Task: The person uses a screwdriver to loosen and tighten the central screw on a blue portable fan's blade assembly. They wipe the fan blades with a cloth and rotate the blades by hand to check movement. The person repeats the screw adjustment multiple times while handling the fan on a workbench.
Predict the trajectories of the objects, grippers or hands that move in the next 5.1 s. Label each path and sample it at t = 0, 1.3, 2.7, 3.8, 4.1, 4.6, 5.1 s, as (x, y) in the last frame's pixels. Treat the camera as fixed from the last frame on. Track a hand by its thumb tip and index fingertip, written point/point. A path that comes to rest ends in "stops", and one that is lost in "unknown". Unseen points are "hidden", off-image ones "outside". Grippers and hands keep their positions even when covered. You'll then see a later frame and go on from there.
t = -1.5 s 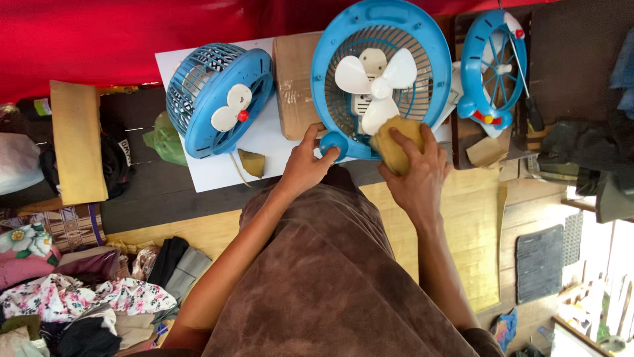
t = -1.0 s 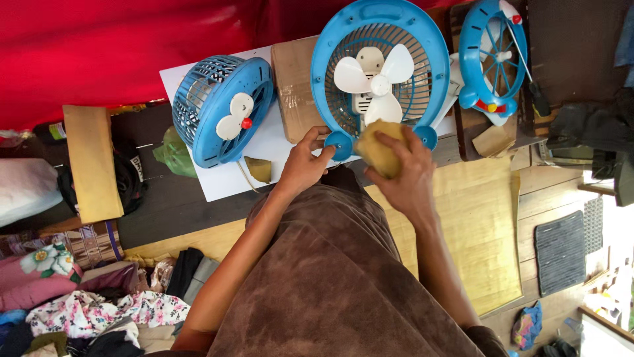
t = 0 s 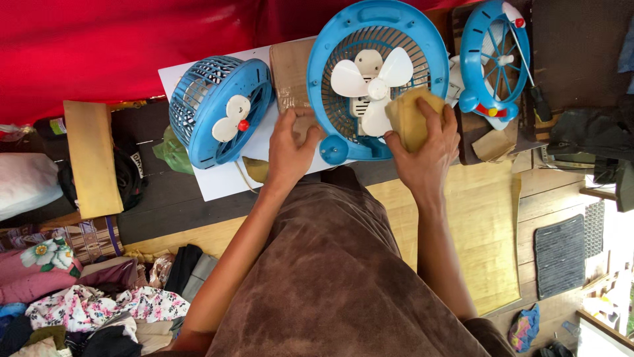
blue fan housing with motor: (377, 81) (374, 80) (368, 83) stops
white three-blade propeller: (376, 88) (369, 87) (363, 94) stops
large yellow sponge: (414, 118) (388, 87) (400, 67) (408, 72) (401, 97) (399, 99) (405, 92)
left hand: (316, 126)/(309, 111) (344, 101)/(348, 90) (336, 103)/(339, 93) (335, 107)/(338, 98) stops
right hand: (388, 136)/(420, 101) (373, 117)/(381, 81) (389, 83)/(408, 49) (411, 71)/(417, 56) (395, 127)/(397, 94) (406, 88)/(402, 79) (417, 68)/(404, 69)

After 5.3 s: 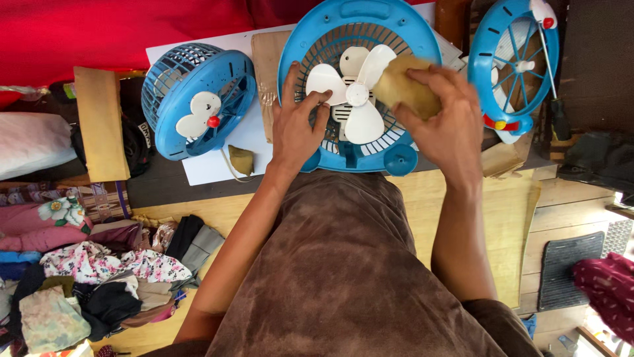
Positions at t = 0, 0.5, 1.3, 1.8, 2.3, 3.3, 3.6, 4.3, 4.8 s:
blue fan housing with motor: (360, 83) (359, 82) (361, 81) (360, 80) (359, 85) (346, 89) (346, 89) (346, 89) (349, 84)
white three-blade propeller: (357, 93) (357, 93) (358, 92) (360, 90) (356, 95) (355, 96) (357, 95) (343, 96) (349, 91)
large yellow sponge: (406, 87) (396, 89) (418, 81) (409, 79) (388, 92) (265, 119) (270, 116) (262, 117) (262, 117)
left hand: (324, 108)/(328, 97) (325, 106)/(328, 97) (325, 105)/(328, 95) (325, 105)/(328, 94) (337, 120)/(315, 73) (264, 121)/(249, 104) (276, 115)/(255, 98) (283, 116)/(244, 82) (298, 93)/(272, 56)
right hand: (402, 111)/(411, 76) (387, 126)/(383, 85) (400, 116)/(408, 84) (383, 109)/(402, 73) (372, 122)/(391, 84) (363, 116)/(365, 78) (357, 110)/(361, 83) (352, 100)/(360, 64) (357, 114)/(348, 87)

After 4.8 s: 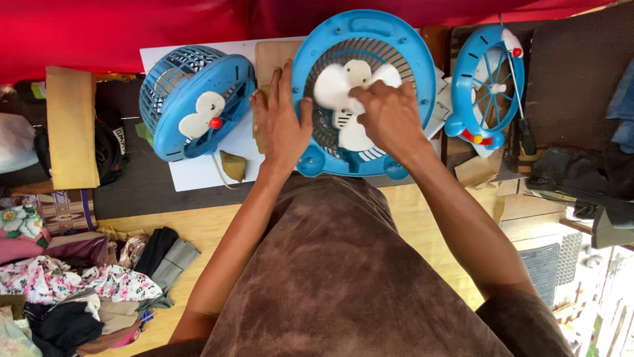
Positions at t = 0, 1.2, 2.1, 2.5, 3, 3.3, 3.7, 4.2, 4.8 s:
blue fan housing with motor: (364, 93) (362, 94) (367, 94) (375, 96) (381, 91) (373, 99) (366, 93) (373, 100) (371, 97)
white three-blade propeller: (359, 101) (360, 106) (372, 103) stops
left hand: (307, 99)/(286, 62) (307, 100)/(290, 82) (304, 98)/(295, 91) (288, 90)/(292, 88) (295, 116)/(282, 82) (313, 128)/(302, 101) (357, 137)/(357, 115) (351, 144)/(337, 112) (349, 149)/(332, 115)
right hand: (361, 124)/(354, 98) (359, 124)/(359, 97) (425, 107)/(429, 102) (430, 103)/(437, 90) (424, 112)/(461, 96) (425, 140)/(450, 126) (410, 150)/(419, 135) (365, 171)/(355, 161) (341, 150)/(348, 137)

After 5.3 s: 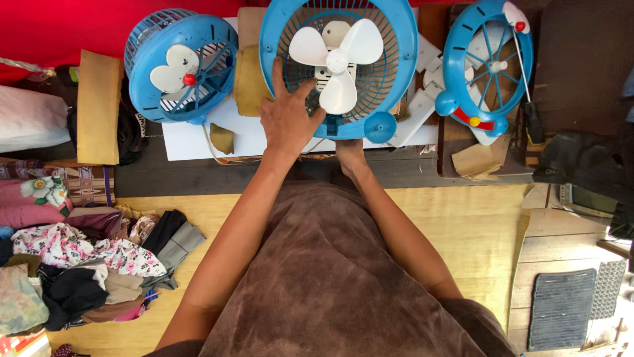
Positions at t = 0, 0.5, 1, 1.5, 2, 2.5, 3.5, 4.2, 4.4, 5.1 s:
white three-blade propeller: (337, 61) (339, 60) (341, 59) (343, 58) (337, 61) (337, 58) (348, 53) (379, 64) stops
black and yellow screwdriver: (528, 102) (528, 102) (528, 102) (528, 102) (528, 102) (528, 102) (528, 102) (515, 96) (524, 118) (558, 175)
left hand: (320, 114)/(313, 82) (358, 98)/(318, 63) (351, 87)/(326, 45) (347, 90)/(324, 44) (347, 93)/(322, 45) (345, 91)/(322, 43) (388, 88)/(366, 58) (456, 117)/(454, 79) (457, 119)/(452, 83) (467, 88)/(460, 95)
right hand: (333, 129)/(335, 118) (334, 130)/(334, 118) (358, 158)/(358, 158) (357, 99)/(359, 98) (359, 104)/(354, 91) (354, 102)/(354, 98) (440, 100)/(446, 88) (502, 113)/(514, 100) (514, 133)/(531, 107) (561, 198)/(552, 172)

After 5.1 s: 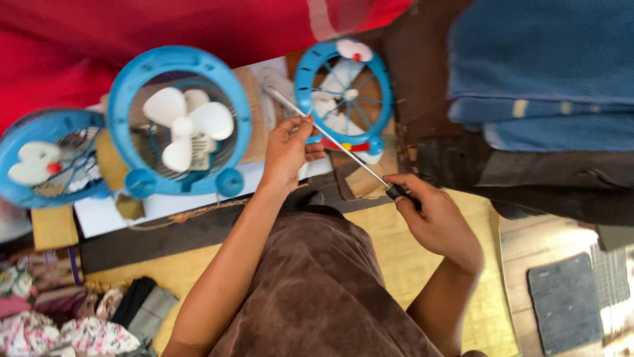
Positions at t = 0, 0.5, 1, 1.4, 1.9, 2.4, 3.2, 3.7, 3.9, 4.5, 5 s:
white three-blade propeller: (183, 128) (183, 128) (177, 118) (187, 115) (186, 116) (190, 116) (194, 118) (193, 119) (190, 121) (191, 120) (195, 120)
black and yellow screwdriver: (381, 181) (294, 156) (193, 150) (172, 129) (175, 121) (146, 108) (139, 107) (139, 107) (135, 106) (131, 101) (115, 91)
left hand: (308, 118)/(314, 123) (237, 135)/(248, 138) (228, 159)/(203, 110) (236, 165)/(216, 113) (236, 168)/(215, 118) (238, 169)/(217, 117) (239, 165)/(221, 118) (230, 147)/(222, 119) stops
right hand: (395, 201)/(386, 179) (326, 189)/(343, 149) (201, 185)/(247, 137) (169, 161)/(223, 121) (171, 151)/(220, 115) (161, 143)/(181, 76) (145, 161)/(167, 114) (144, 160)/(164, 124) (145, 155)/(164, 124) (142, 157)/(160, 119) (124, 147)/(145, 114)

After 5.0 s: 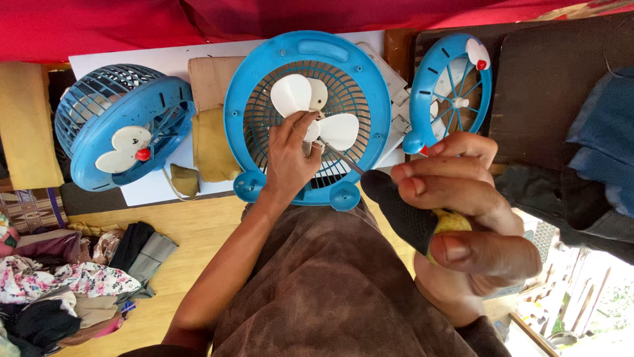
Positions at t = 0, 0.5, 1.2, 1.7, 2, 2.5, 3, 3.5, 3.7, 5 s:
black and yellow screwdriver: (371, 181) (376, 179) (376, 179) (393, 195) (392, 211) (383, 236) (366, 232) (377, 204) (471, 183) (337, 113)
right hand: (397, 273)/(455, 248) (392, 266)/(443, 253) (407, 272)/(457, 251) (416, 267)/(435, 242) (401, 268)/(421, 242) (398, 294)/(425, 283) (383, 315)/(412, 258) (401, 249)/(489, 241) (470, 216)/outside (355, 203)/(400, 152)

